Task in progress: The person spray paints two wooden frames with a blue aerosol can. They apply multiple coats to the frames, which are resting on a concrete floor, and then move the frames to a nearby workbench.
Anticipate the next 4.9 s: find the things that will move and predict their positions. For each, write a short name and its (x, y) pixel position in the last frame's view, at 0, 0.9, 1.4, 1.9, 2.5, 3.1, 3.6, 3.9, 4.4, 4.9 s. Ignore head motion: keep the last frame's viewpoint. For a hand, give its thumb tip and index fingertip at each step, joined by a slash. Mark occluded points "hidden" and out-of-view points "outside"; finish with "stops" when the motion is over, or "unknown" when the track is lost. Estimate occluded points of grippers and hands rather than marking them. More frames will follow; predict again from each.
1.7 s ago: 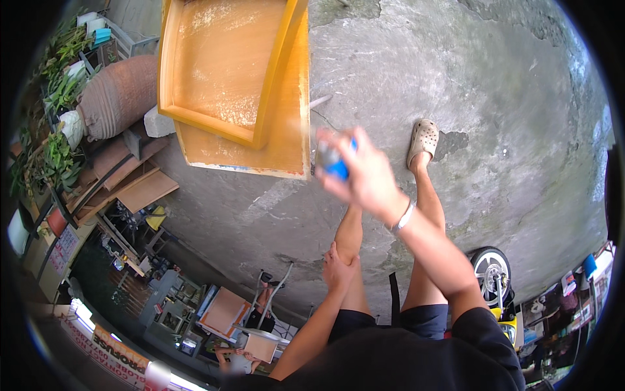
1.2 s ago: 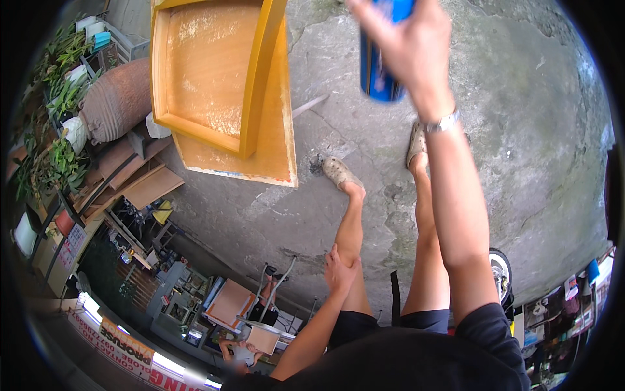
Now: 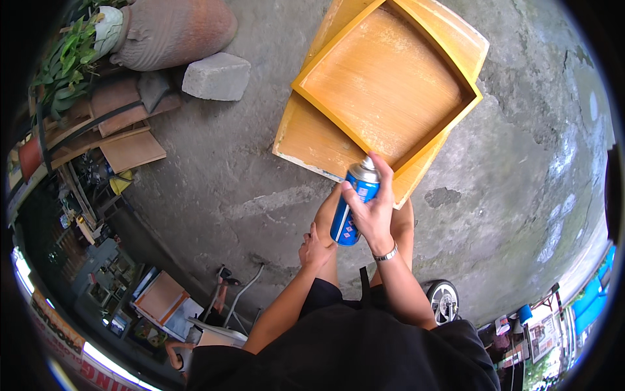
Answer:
blue aerosol spray can: (353, 203) (338, 178) (413, 76) (351, 156) (415, 76) (445, 55) (340, 177) (394, 210) (477, 247) (489, 266)
yellow wooden frame: (385, 86) (385, 86) (385, 86) (385, 86) (385, 86) (385, 86) (385, 86) (388, 88) (388, 92) (372, 87)
left hand: (336, 246)/(311, 222) (347, 249)/(322, 230) unknown
right hand: (344, 186)/(370, 156) (324, 164)/(345, 129) (417, 43)/(447, 42) (333, 140)/(354, 109) (411, 49)/(440, 41) (446, 24)/(476, 27) (327, 162)/(348, 129) (390, 195)/(418, 165) (488, 233)/(510, 211) (515, 251)/(519, 234)

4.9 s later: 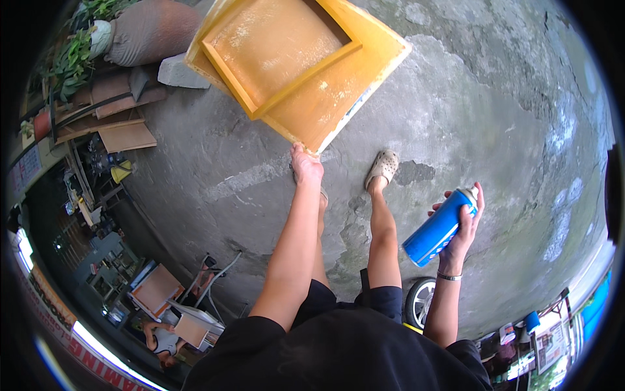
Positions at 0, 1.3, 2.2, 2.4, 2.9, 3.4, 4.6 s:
blue aerosol spray can: (439, 228) (349, 159) (302, 189) (296, 197) (334, 161) (320, 166) (325, 166)
left hand: (292, 141)/(296, 136) (293, 252)/(271, 230) (289, 251)/(269, 230) stops
right hand: (475, 201)/(485, 183) (343, 138)/(370, 120) (293, 175)/(315, 153) (286, 183)/(307, 161) (335, 141)/(366, 131) (316, 148)/(346, 135) (321, 148)/(353, 135)

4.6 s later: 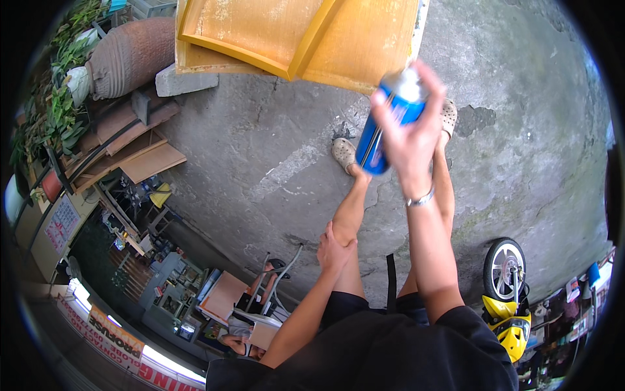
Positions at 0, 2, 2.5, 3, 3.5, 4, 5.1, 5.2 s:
blue aerosol spray can: (389, 123) (410, 79) (411, 77) (446, 55) outside (383, 128) (354, 176) (367, 162)
left hand: (356, 241)/(328, 222) (361, 239)/(334, 221) (361, 240)/(334, 221) (372, 248)/(341, 228) (382, 245)/(347, 223) (368, 244)/(337, 221) (364, 241)/(333, 216) (364, 242)/(333, 217)
right hand: (375, 97)/(416, 66) (383, 60)/(417, 22) (390, 54)/(419, 25) (421, 31)/(446, 1) unknown

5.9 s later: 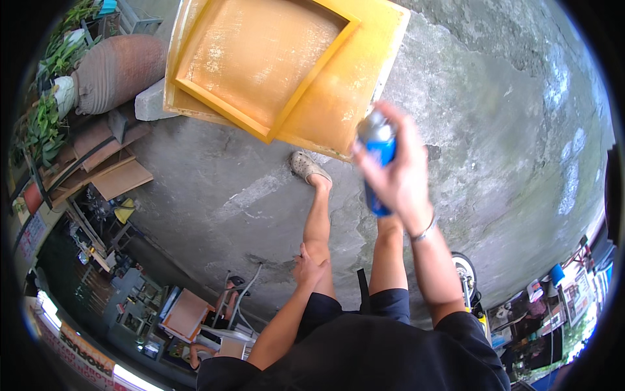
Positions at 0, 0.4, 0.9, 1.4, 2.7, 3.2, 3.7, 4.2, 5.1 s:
blue aerosol spray can: (377, 163) (433, 82) (278, 254) (330, 33) (228, 51) (211, 69) (211, 72) (189, 80) (188, 189)
left hand: (327, 262)/(299, 243) (323, 261)/(297, 241) (305, 262)/(286, 241) (284, 236)/(254, 218) (250, 215)/(230, 190) (247, 214)/(228, 188) (246, 213)/(227, 187) (247, 214)/(228, 188) (204, 169)/(208, 169)
right hand: (361, 141)/(383, 102) (423, 39)/(463, 30) (268, 241)/(274, 210) outside (226, 22)/(264, 0) (205, 47)/(237, 23) (206, 50)/(239, 24) (182, 69)/(201, 37) (185, 199)/(186, 165)

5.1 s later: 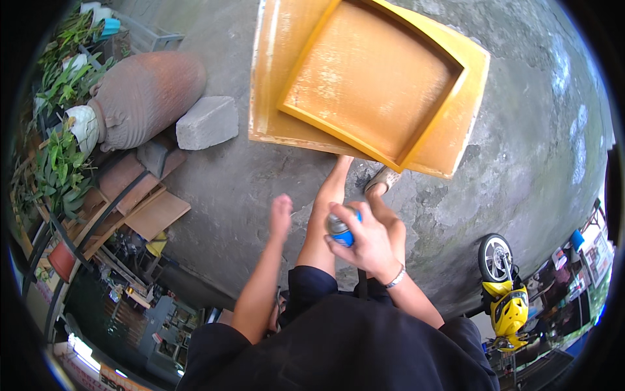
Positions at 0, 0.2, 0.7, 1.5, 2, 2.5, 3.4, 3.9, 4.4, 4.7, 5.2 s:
blue aerosol spray can: (343, 229) (411, 241) (447, 256) (451, 258) (456, 258) (462, 224) (436, 308) (297, 338) (212, 332) (201, 243) (172, 144)
yellow wooden frame: (371, 80) (371, 80) (370, 84) (418, 84) (402, 73) stops
yellow paint-stained board: (365, 84) (365, 84) (374, 89) (399, 99) (393, 82) stops
left hand: (291, 196)/(290, 194) (243, 124)/(242, 120) (259, 137)/(266, 133) (348, 165)/(354, 156) (324, 177)/(332, 172) (309, 205)/(307, 204) (313, 266)/(308, 259) (282, 270)/(286, 266) (252, 265)/(258, 261) (256, 263)/(260, 257) (271, 288)/(277, 284)
right hand: (334, 239)/(339, 205) (395, 236)/(412, 209) (443, 248)/(465, 232) (450, 251)/(471, 244) (456, 251)/(476, 244) (484, 224)/(485, 215) (426, 299)/(455, 289) (286, 337)/(298, 329) (213, 326)/(181, 312) (206, 243)/(178, 209) (177, 151)/(159, 126)

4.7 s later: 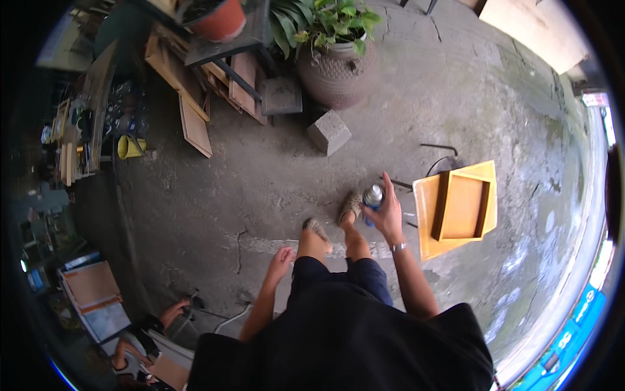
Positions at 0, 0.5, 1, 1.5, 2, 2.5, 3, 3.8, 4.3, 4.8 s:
blue aerosol spray can: (372, 202) (341, 120) stops
left hand: (295, 251)/(296, 249) (272, 283)/(273, 284) (264, 241)/(266, 241) (322, 217)/(320, 211) (431, 241)/(433, 230) (411, 248)/(411, 236) (429, 257)/(427, 242) (455, 230)/(445, 214) (450, 229)/(438, 212) (450, 228)/(439, 211)
right hand: (368, 205)/(393, 173) (332, 125)/(352, 103) (332, 131)/(352, 112) (419, 217)/(423, 215) (479, 245)/(480, 245) (469, 275)/(472, 274) (484, 261)/(487, 256) (477, 231)/(479, 219) stops

